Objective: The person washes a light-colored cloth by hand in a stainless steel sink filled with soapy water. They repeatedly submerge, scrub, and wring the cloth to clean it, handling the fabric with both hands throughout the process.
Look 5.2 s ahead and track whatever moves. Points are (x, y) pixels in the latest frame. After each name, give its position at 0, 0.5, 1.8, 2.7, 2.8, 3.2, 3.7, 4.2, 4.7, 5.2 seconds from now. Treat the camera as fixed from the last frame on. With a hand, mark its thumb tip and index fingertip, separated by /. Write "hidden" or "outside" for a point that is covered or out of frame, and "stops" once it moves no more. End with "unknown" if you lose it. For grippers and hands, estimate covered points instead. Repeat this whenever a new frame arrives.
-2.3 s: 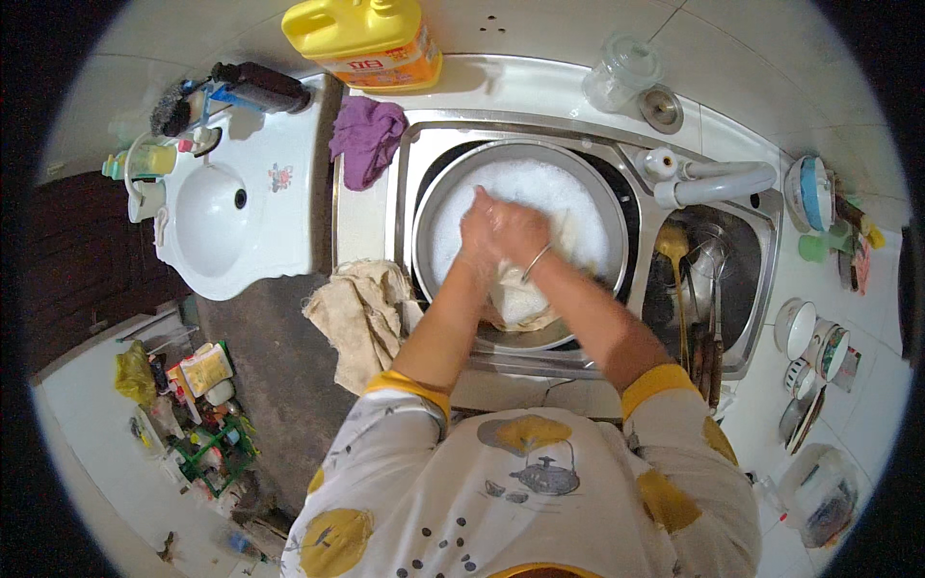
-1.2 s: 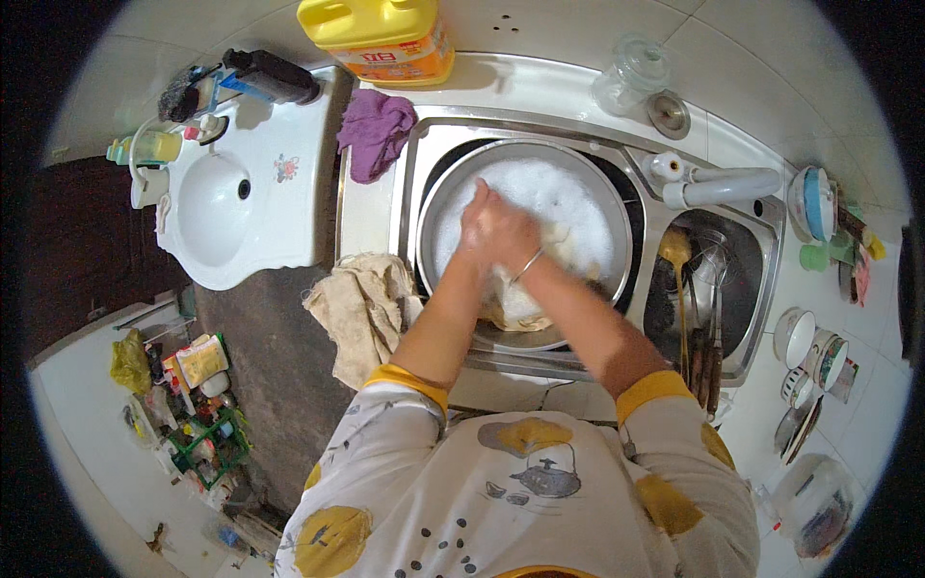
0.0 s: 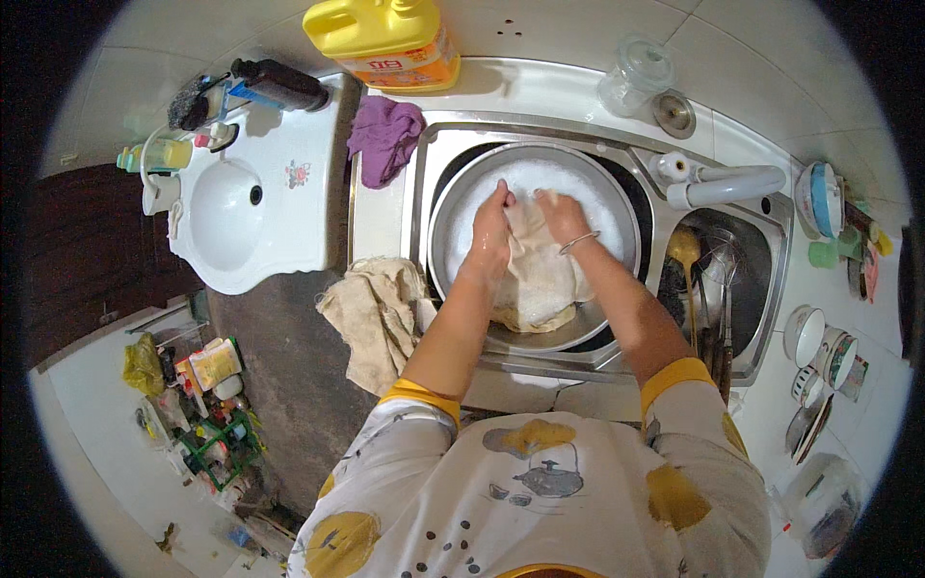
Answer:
cream cloth: (535, 263) (533, 262) (522, 285) (537, 264) (537, 263) (524, 253) (525, 263) (536, 277) (526, 251) (521, 289)
left hand: (490, 185)/(504, 192) (497, 234)/(494, 226) (498, 205)/(510, 206) (522, 210)/(503, 177) (531, 205)/(513, 174) (473, 229)/(486, 224) (499, 211)/(497, 211) (515, 189)/(538, 207) (494, 194)/(499, 194) (512, 201)/(521, 202)
right hand: (534, 196)/(539, 207) (544, 196)/(544, 190) (485, 227)/(489, 224) (541, 212)/(550, 205) (544, 200)/(552, 198) (560, 227)/(567, 217) (539, 216)/(540, 209) (524, 203)/(526, 203) (550, 187)/(557, 196) (502, 220)/(504, 210)

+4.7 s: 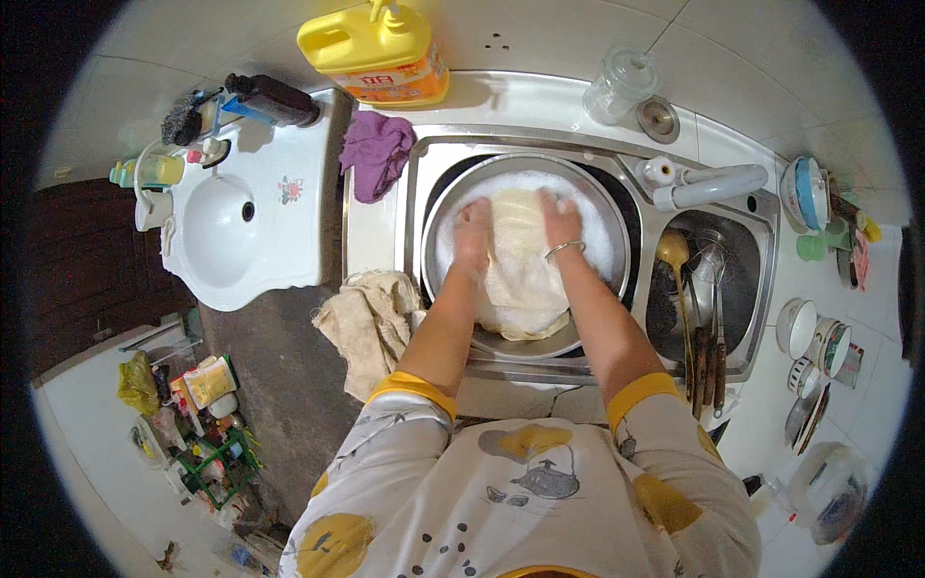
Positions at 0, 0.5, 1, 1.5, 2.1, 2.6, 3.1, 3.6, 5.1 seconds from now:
cream cloth: (519, 260) (515, 297) (540, 302) (530, 261) (524, 296) (526, 289) (530, 277) (529, 302) (529, 294)
left hand: (485, 205)/(490, 205) (503, 211)/(512, 212) (528, 244)/(527, 252) (490, 205)/(488, 207) (481, 219)/(498, 217) (490, 208)/(515, 214) (493, 219)/(480, 218) (490, 207)/(511, 214) (492, 204)/(518, 213)
right hand: (540, 196)/(548, 205) (494, 230)/(496, 221) (543, 262)/(541, 253) (556, 192)/(557, 187) (485, 238)/(485, 234) (503, 228)/(513, 228) (539, 208)/(542, 205) (491, 236)/(502, 237) (490, 226)/(501, 207)

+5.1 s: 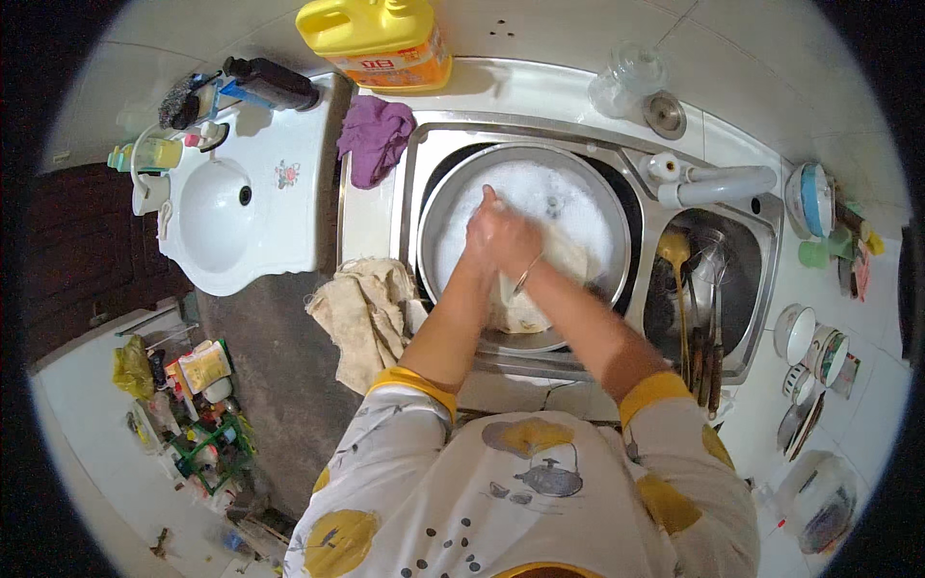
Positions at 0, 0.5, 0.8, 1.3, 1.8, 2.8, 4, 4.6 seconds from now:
cream cloth: (529, 286) (528, 249) (527, 269) (536, 220) (523, 235) (509, 248) (515, 227) (534, 231)
left hand: (497, 192)/(523, 202) (475, 183)/(501, 183) (493, 218)/(484, 217) (504, 211)/(481, 176) (470, 215)/(478, 210) (497, 202)/(527, 208) (496, 192)/(517, 214) (502, 199)/(519, 201)
right hand: (493, 214)/(505, 196) (533, 167)/(538, 185) (538, 215)/(552, 209) (583, 198)/(574, 188) (573, 232)/(572, 216) (509, 232)/(508, 214) (502, 224)/(513, 208) (538, 179)/(545, 192)

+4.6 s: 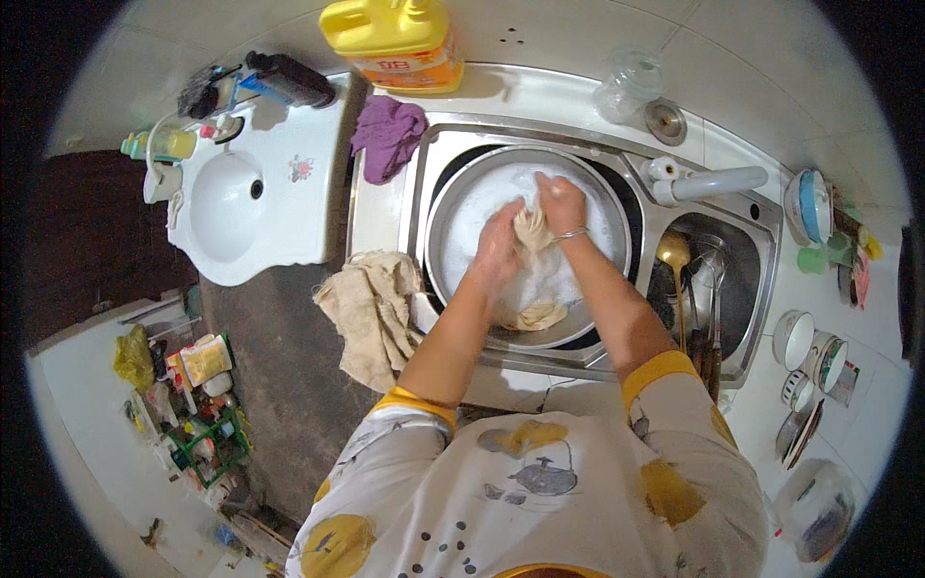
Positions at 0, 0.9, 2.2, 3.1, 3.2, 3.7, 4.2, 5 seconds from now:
cream cloth: (532, 233) (507, 217) (503, 242) (503, 225) (512, 225) (527, 206) (513, 217) (543, 252)
left hand: (501, 202)/(517, 204) (496, 190)/(516, 207) (502, 199)/(527, 210) (492, 208)/(507, 208) (498, 192)/(517, 199) (500, 219)/(502, 192) (507, 212)/(514, 214) (533, 274)/(533, 253)
right hand: (536, 183)/(542, 196) (494, 229)/(502, 223) (491, 224)/(506, 226) (506, 218)/(512, 218) (506, 205)/(514, 206) (549, 210)/(561, 186) (538, 212)/(534, 206) (568, 265)/(571, 257)

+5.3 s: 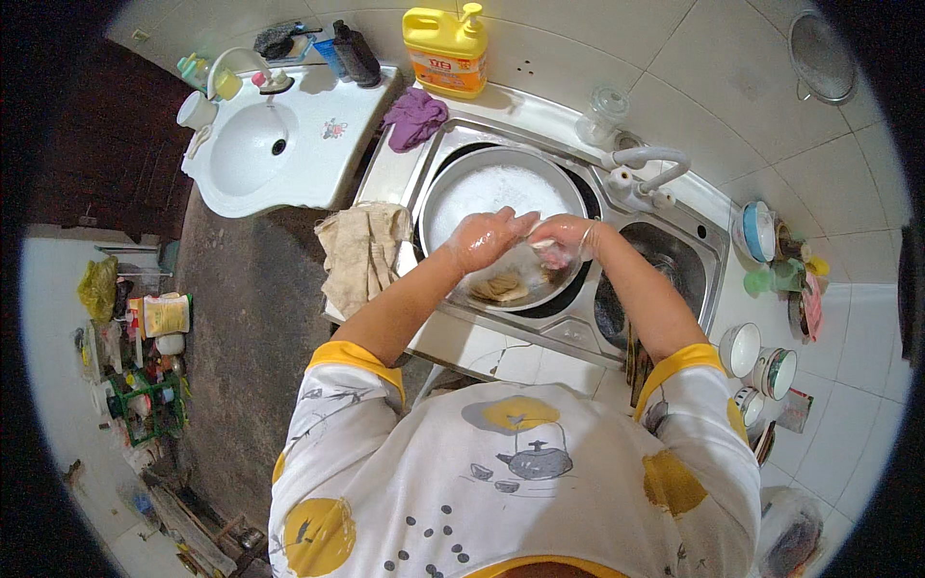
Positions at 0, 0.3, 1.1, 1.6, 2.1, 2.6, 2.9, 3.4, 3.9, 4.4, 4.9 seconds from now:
cream cloth: (536, 238) (515, 217) (524, 245) (525, 240) (488, 208) (497, 117) (485, 120) stops
tan-brown cloth: hidden hidden hidden hidden hidden hidden hidden (505, 245) (521, 212) (491, 225) (491, 226)
left hand: (514, 238)/(524, 220) (507, 223)/(510, 235) (506, 255)/(523, 232) (515, 239)/(519, 227) (482, 214)/(478, 206) (486, 117)/(483, 115) (460, 152)/(461, 149) (476, 238)/(467, 224) (468, 218)/(464, 227) (468, 222)/(463, 213) (493, 207)/(504, 213)
right hand: (529, 241)/(537, 252) (539, 248)/(513, 205) (528, 265)/(530, 264) (526, 246)/(521, 249) (535, 229)/(536, 225) (532, 243)/(529, 244) (535, 237)/(538, 233) (539, 247)/(541, 240) (575, 199)/(577, 182) (513, 235)/(522, 225) (487, 220)/(498, 217)

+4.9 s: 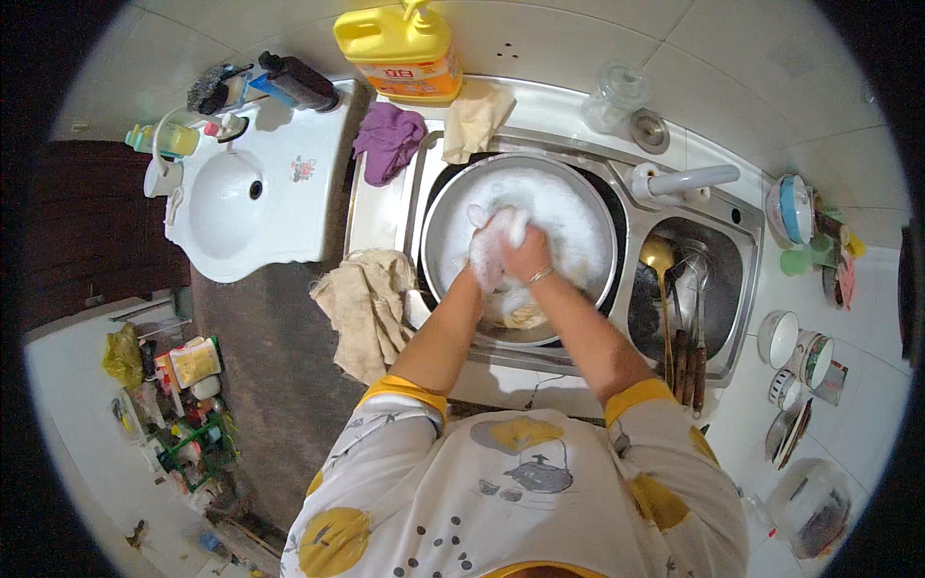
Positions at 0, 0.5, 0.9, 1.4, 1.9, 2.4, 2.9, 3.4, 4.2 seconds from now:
tan-brown cloth: (503, 243) (504, 225) (510, 238) (512, 218) (490, 240) (518, 259) (513, 241) (512, 209) (511, 232)
left hand: (501, 220)/(515, 223) (474, 215)/(482, 215) (497, 210)/(510, 212) (468, 200)/(486, 196) (489, 207)/(504, 210) (505, 241)/(503, 246) (497, 215)/(501, 203) (493, 221)/(480, 198) (488, 208)/(501, 214)
right hand: (497, 239)/(509, 230) (545, 220)/(551, 207) (513, 198)/(524, 205) (540, 199)/(551, 189) (499, 245)/(494, 238) (529, 241)/(538, 244) (539, 224)/(541, 206) (537, 205)/(548, 184) (525, 189)/(530, 202)

